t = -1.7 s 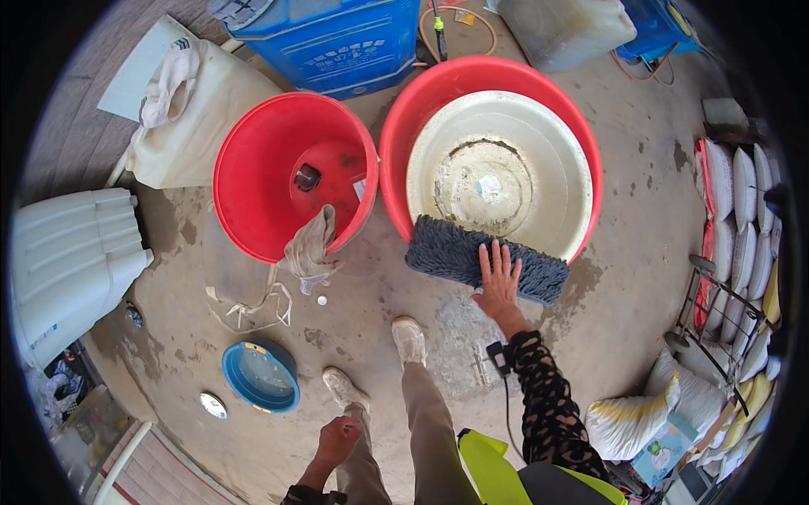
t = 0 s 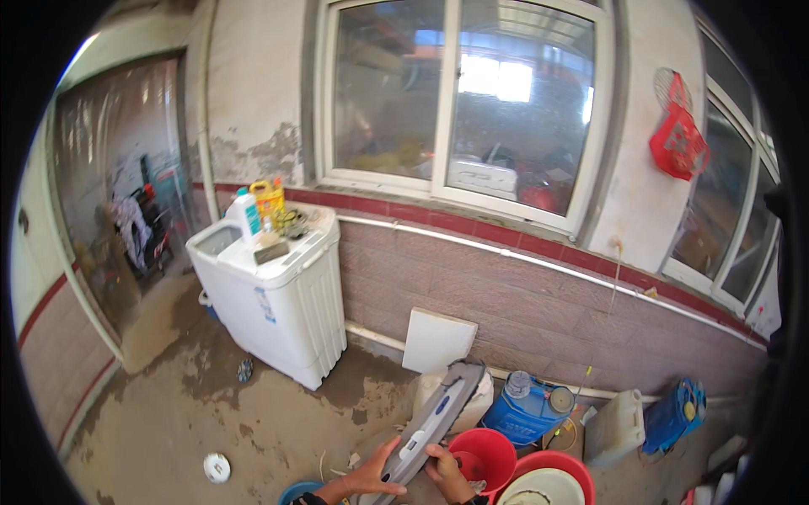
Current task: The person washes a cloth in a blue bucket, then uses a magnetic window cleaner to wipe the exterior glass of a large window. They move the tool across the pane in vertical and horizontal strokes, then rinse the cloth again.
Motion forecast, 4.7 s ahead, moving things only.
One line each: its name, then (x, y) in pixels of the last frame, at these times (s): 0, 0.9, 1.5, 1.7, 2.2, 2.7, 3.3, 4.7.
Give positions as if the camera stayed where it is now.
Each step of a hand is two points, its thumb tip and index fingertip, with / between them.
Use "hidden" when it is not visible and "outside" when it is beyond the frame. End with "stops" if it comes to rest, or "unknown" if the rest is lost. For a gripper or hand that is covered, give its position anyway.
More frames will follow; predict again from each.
gray flat mop head with white plate: (423, 436) (426, 318) (399, 271) (404, 238) (423, 194) (455, 202) (508, 215) (561, 108)
left hand: (405, 492)/(398, 437) (411, 351)/(405, 313) (374, 288)/(396, 263) (380, 256)/(400, 231) (402, 207)/(421, 195) (439, 208)/(453, 203) (499, 219)/(510, 216) (550, 122)/(573, 110)
right hand: (425, 448)/(420, 431) (470, 396)/(469, 396) (425, 286)/(425, 289) (428, 253)/(428, 256) (449, 227)/(453, 223) (474, 238)/(479, 230) (524, 225)/(538, 227) (505, 224)/(518, 220)

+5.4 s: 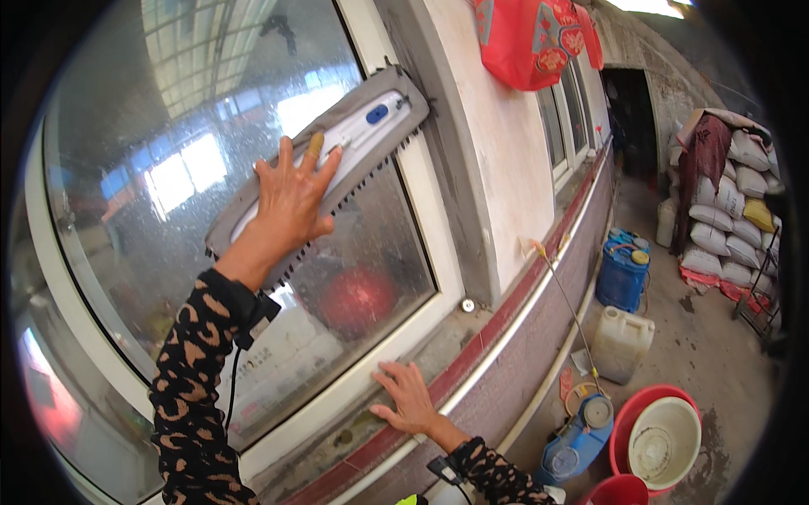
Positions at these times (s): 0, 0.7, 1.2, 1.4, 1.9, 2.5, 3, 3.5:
gray flat mop head with white plate: (324, 164) (387, 317) (358, 252) (335, 207) (282, 68) (252, 39) (206, 58) (164, 142)
left hand: (320, 220)/(339, 150) (383, 355)/(404, 317) (345, 301)/(380, 251) (323, 260)/(361, 202) (272, 106)/(312, 54) (269, 65)/(275, 12) (223, 83)/(223, 27) (190, 188)/(158, 130)
right hand: (374, 408)/(378, 374) (389, 398)/(389, 393) (382, 392)/(387, 386) (382, 394)/(388, 380) (386, 399)/(393, 381) (389, 400)/(393, 377) (390, 398)/(392, 380) (383, 390)/(385, 370)

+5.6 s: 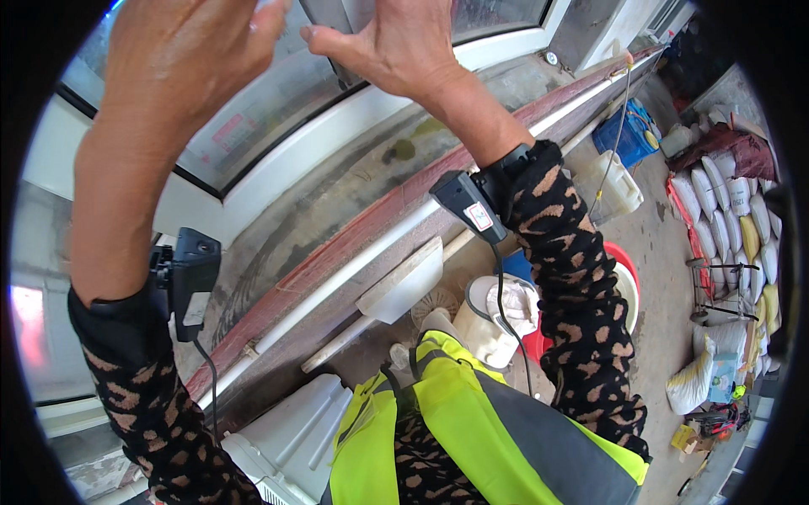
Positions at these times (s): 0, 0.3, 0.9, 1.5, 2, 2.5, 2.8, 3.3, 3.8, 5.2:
right hand: (324, 32)/outside (328, 15)/outside unknown

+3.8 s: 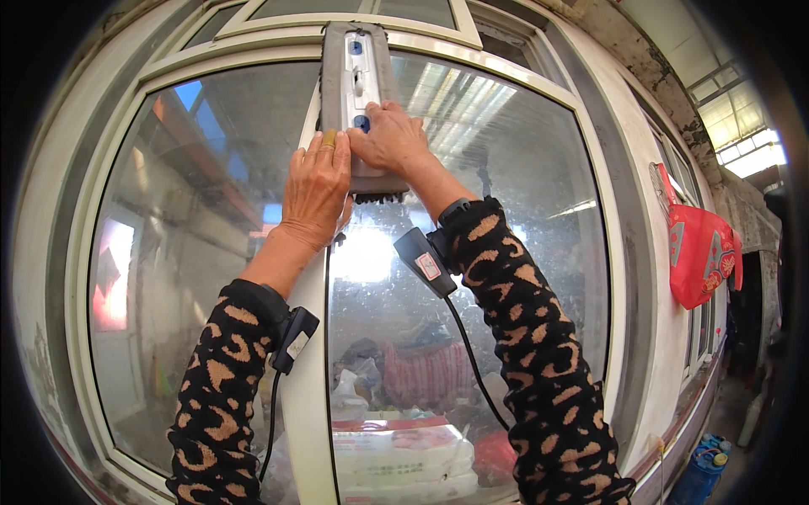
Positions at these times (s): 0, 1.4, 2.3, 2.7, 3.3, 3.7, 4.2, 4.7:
gray flat mop head with white plate: (360, 101) (582, 131) (616, 253) (592, 341) (587, 261) (585, 153) (533, 132) (445, 169)
left hand: (340, 184)/(344, 131) (576, 166)/(584, 163) (604, 323)/(606, 311) (546, 424)/(556, 406) (548, 329)/(551, 314) (574, 191)/(573, 185) (506, 180)/(506, 175) (387, 229)/(395, 206)
right hand: (344, 132)/(371, 111) (595, 174)/(590, 164) (616, 333)/(618, 301) (553, 431)/(570, 403) (551, 350)/(570, 314) (585, 212)/(588, 190) (527, 202)/(531, 171) (550, 468)/(533, 454)

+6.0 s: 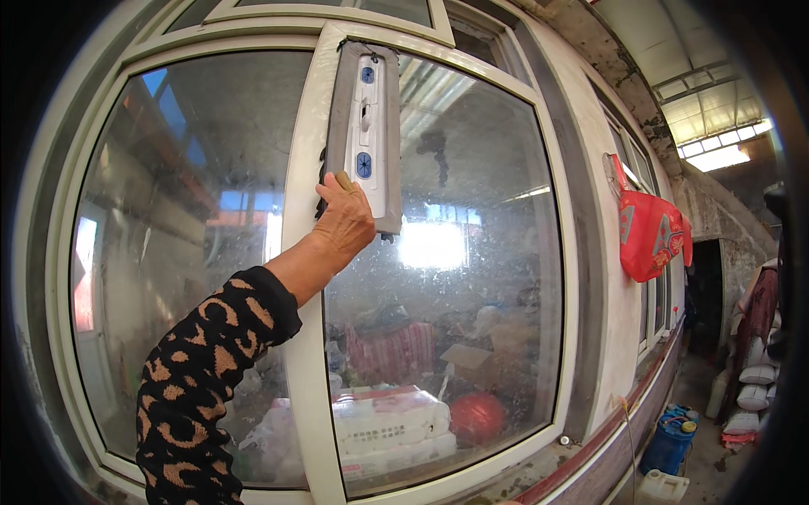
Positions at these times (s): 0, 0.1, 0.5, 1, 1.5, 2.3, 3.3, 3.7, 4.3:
gray flat mop head with white plate: (365, 129) (370, 126) (434, 139) (486, 166) (526, 161) (426, 117) (377, 51) (452, 73) (490, 176)
left hand: (351, 206)/(355, 184) (359, 206)/(363, 182) (451, 223)/(450, 209) (490, 252)/(496, 234) (513, 217)/(525, 206) (420, 184)/(422, 174) (384, 94)/(407, 85) (469, 125)/(481, 116) (465, 261)/(500, 240)
right hand: outside outside outside/(594, 503) (497, 281)/(510, 232) (518, 235)/(531, 206) (442, 198)/(445, 169) (431, 100)/(423, 91) (498, 127)/(492, 121) (508, 262)/(510, 240)

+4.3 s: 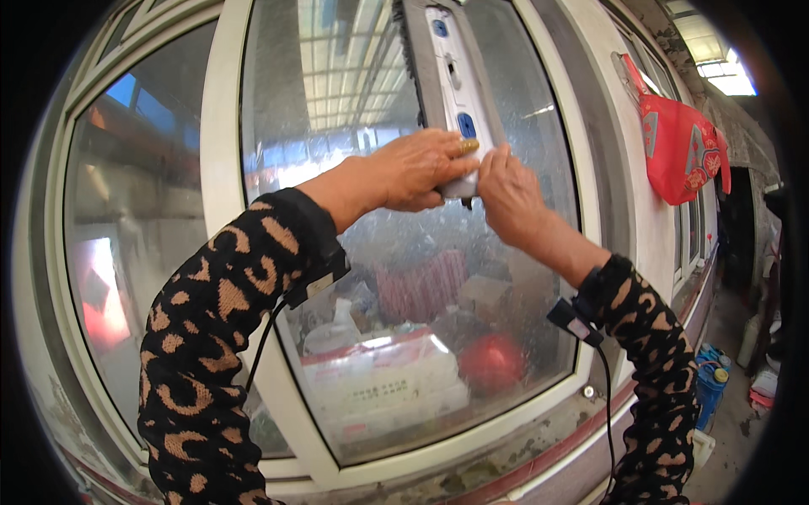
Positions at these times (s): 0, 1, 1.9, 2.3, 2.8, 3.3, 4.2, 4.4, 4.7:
gray flat mop head with white plate: (453, 82) (422, 279) (410, 332) (414, 328) (434, 201) (486, 345) (489, 268) (474, 165) (413, 102)
left hand: (437, 192)/(479, 160) (340, 383)/(368, 358) (352, 438)/(366, 385) (342, 413)/(372, 377) (344, 285)/(400, 226) (421, 405)/(463, 372) (420, 339)/(455, 301) (435, 242)/(459, 194) (428, 191)/(419, 134)
right hand: (498, 186)/(497, 157) (446, 367)/(418, 333) (446, 359)/(390, 299) (432, 375)/(382, 317) (477, 244)/(443, 159) (525, 366)/(512, 310) (531, 287)/(519, 241) (533, 180)/(522, 143) (462, 93)/(450, 63)

